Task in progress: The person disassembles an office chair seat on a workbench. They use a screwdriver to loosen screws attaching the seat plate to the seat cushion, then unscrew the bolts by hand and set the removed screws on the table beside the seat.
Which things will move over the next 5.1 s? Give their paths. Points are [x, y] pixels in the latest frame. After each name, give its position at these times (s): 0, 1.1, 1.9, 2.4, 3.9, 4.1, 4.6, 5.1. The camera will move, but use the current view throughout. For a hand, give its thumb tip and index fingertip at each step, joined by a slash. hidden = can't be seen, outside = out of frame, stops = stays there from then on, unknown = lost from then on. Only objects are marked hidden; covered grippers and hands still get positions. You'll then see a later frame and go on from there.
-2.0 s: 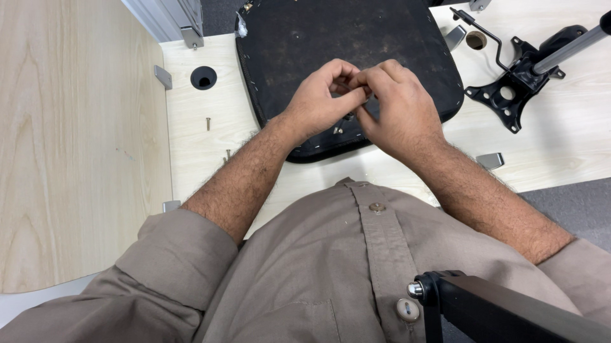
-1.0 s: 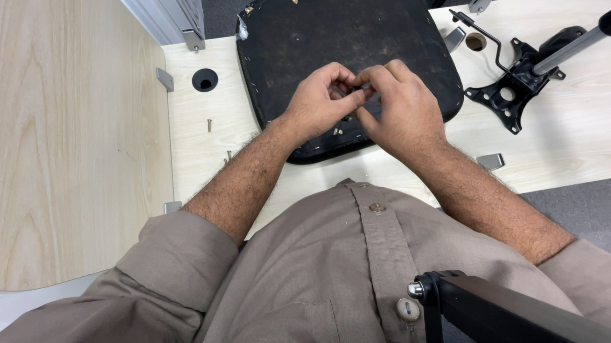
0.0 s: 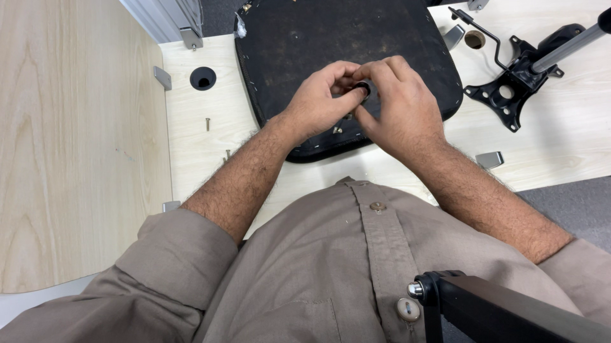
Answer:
left hand: [363, 93]/[364, 76] [361, 95]/[363, 75] [367, 96]/[363, 81] [365, 92]/[363, 81] [367, 97]/[358, 88] [364, 95]/[364, 77] [368, 94]/[364, 76] [371, 99]/[369, 79]

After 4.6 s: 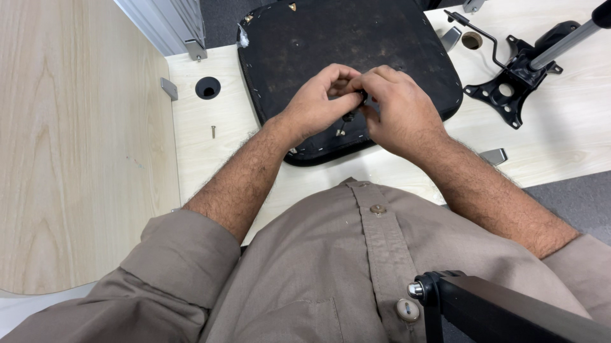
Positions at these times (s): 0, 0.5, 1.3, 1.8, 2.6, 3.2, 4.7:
metal screw: [339, 132] [339, 132] [339, 132] [339, 132] [338, 134] hidden [212, 169]
left hand: [363, 98]/[359, 80] [366, 102]/[364, 83] [365, 106]/[354, 95] [346, 112]/[346, 100] [338, 142]/[334, 134] [335, 141]/[333, 139] [221, 169]/[218, 168]
right hand: [363, 110]/[357, 90] [364, 112]/[357, 93] [363, 116]/[363, 90] [360, 120]/[367, 95] [365, 115]/[374, 96] [366, 114]/[375, 94] [363, 117]/[372, 99]

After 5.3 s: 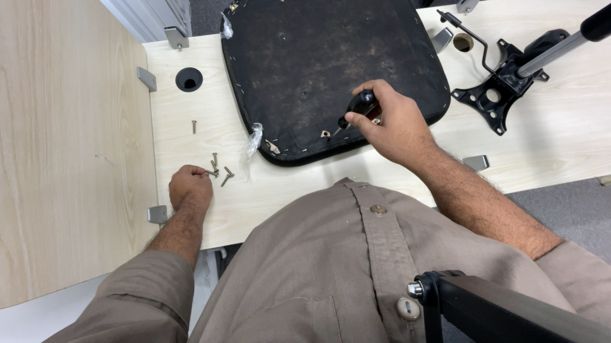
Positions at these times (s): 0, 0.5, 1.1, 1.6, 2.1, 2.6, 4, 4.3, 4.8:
black chair seat cushion: [331, 61] [331, 61] [337, 65] [331, 61] [324, 56] [318, 59] [325, 57] stops
black-handled screwdriver: [354, 111] [393, 94] [401, 161] [403, 143] [414, 108] [381, 94] [345, 124] [340, 123] [341, 118]
left hand: [205, 177]/[204, 176] [225, 139]/[219, 145] [266, 129]/[256, 140] [274, 138]/[267, 149] [301, 151]/[291, 160] [303, 166]/[296, 136] [309, 157]/[301, 140] [328, 100]/[315, 108] [349, 117]/[341, 105]
right hand: [351, 117]/[361, 98] [394, 80]/[405, 70] [383, 142]/[393, 139] [388, 123]/[396, 120] [394, 88]/[407, 82] [367, 80]/[380, 73] [333, 134]/[339, 115] [326, 138]/[332, 116] [327, 129]/[346, 107]

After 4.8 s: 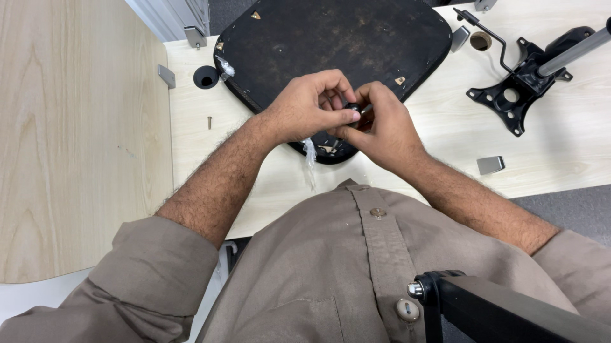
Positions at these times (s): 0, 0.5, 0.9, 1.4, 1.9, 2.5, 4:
right hand: [335, 129]/[355, 107] [335, 138]/[346, 117] [332, 136]/[352, 109] [340, 131]/[342, 113] [337, 134]/[356, 118] [349, 131]/[344, 109] [352, 122]/[339, 104]

